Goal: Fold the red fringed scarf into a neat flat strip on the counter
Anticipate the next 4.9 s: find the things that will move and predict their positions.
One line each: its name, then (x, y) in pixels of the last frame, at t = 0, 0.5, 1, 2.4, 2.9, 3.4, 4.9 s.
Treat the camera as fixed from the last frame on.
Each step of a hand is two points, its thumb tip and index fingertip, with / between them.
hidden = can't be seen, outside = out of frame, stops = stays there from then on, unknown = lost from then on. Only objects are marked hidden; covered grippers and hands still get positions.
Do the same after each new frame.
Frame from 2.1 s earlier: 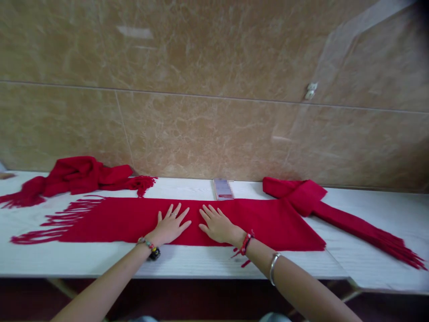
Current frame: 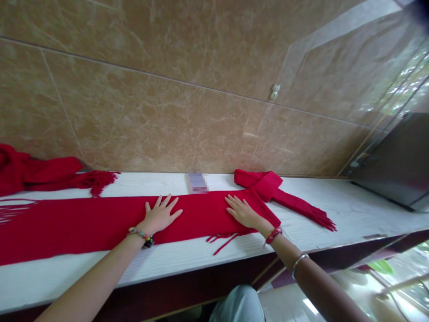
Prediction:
red fringed scarf: (137, 218) (162, 222) (148, 224) (188, 219) (188, 219) (209, 214) (228, 214)
left hand: (181, 211)/(177, 199) (140, 223)/(141, 208) (64, 225)/(63, 216) (149, 202)/(152, 201) (145, 200)/(147, 201) (156, 175)/(160, 174) (248, 186)/(248, 181)
right hand: (228, 212)/(224, 202) (182, 234)/(181, 217) (156, 229)/(160, 211) (138, 251)/(133, 253) (138, 243)/(136, 246) (168, 220)/(166, 225) (278, 217)/(265, 210)

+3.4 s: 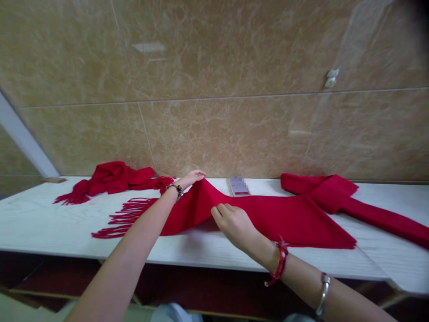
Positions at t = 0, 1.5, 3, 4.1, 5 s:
red fringed scarf: (255, 215) (276, 219) (271, 212) (275, 220) (270, 221)
left hand: (204, 177)/(206, 177) (300, 190)/(301, 184) (237, 223)/(257, 224) (278, 214)/(271, 200) (274, 211)/(266, 198)
right hand: (219, 215)/(217, 218) (352, 230)/(328, 220) (352, 234)/(323, 223) (295, 207)/(292, 198) (281, 215)/(275, 202)

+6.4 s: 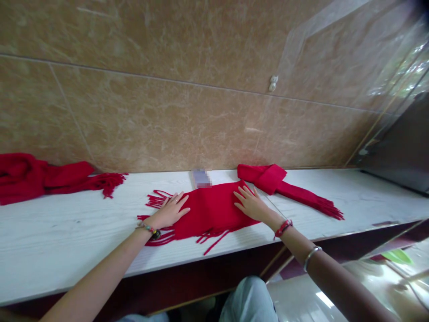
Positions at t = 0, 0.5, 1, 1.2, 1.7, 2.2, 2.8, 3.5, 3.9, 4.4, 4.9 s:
red fringed scarf: (208, 210) (220, 209) (219, 208) (232, 200) (229, 207) (204, 211) (175, 212) (173, 216) (163, 218) (161, 217) (162, 226)
left hand: (188, 209)/(187, 197) (177, 199)/(178, 197) (176, 196)/(173, 197) (186, 178)/(184, 180) (228, 176)/(229, 175) (193, 217)/(197, 201) (171, 245)/(179, 214) (160, 227)/(166, 206) (142, 214)/(141, 201) (120, 222)/(128, 204) (152, 207)/(152, 194)
right hand: (236, 204)/(232, 196) (179, 238)/(172, 237) (173, 231)/(173, 234) (197, 201)/(192, 202) (262, 207)/(252, 195) (224, 207)/(226, 192) (203, 204)/(201, 195) (196, 211)/(196, 193) (171, 211)/(179, 190) (195, 193)/(186, 183) (229, 193)/(221, 187)

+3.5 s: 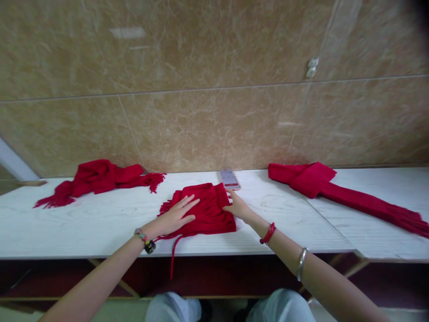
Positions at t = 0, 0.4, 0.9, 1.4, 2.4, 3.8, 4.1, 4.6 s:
red fringed scarf: (203, 209) (195, 211) (193, 210) (194, 217) (174, 208) (175, 210) (175, 210) (180, 210)
left hand: (193, 218)/(197, 200) (178, 206)/(177, 195) (163, 211)/(168, 197) (186, 201)/(186, 189) (214, 207)/(217, 196) (242, 216)/(242, 203) (240, 216)/(239, 202) (260, 210)/(258, 197)
right hand: (224, 207)/(224, 190) (201, 205)/(208, 187) (222, 190)/(214, 181) (258, 192)/(250, 185) (259, 216)/(249, 215) (261, 209)/(250, 201) (298, 199)/(286, 197) (277, 216)/(268, 216)

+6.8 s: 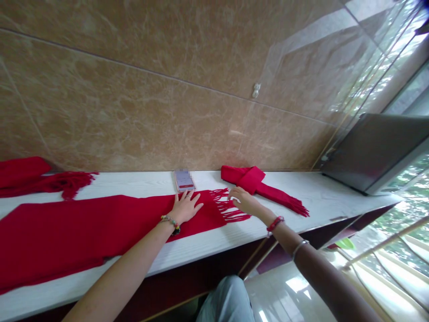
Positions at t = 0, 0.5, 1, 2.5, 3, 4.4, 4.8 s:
right hand: (235, 200)/(228, 201) (221, 185)/(219, 186) (219, 186)/(215, 186) (217, 191)/(213, 191) (214, 190)/(210, 191) (232, 200)/(228, 202) (227, 201)/(220, 202)

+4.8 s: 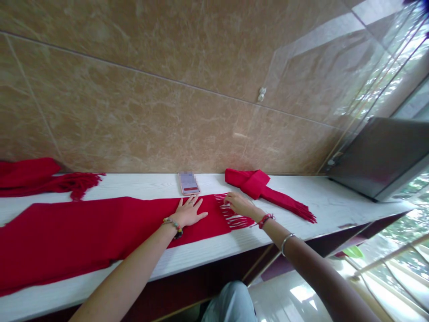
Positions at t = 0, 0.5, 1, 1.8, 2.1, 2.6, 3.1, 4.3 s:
right hand: (232, 204)/(225, 205) (233, 204)/(225, 205) (244, 202)/(234, 203) (239, 205)/(231, 205) (233, 205)/(229, 206) (229, 207)/(227, 209) (234, 204)/(230, 205) (239, 213)/(232, 215)

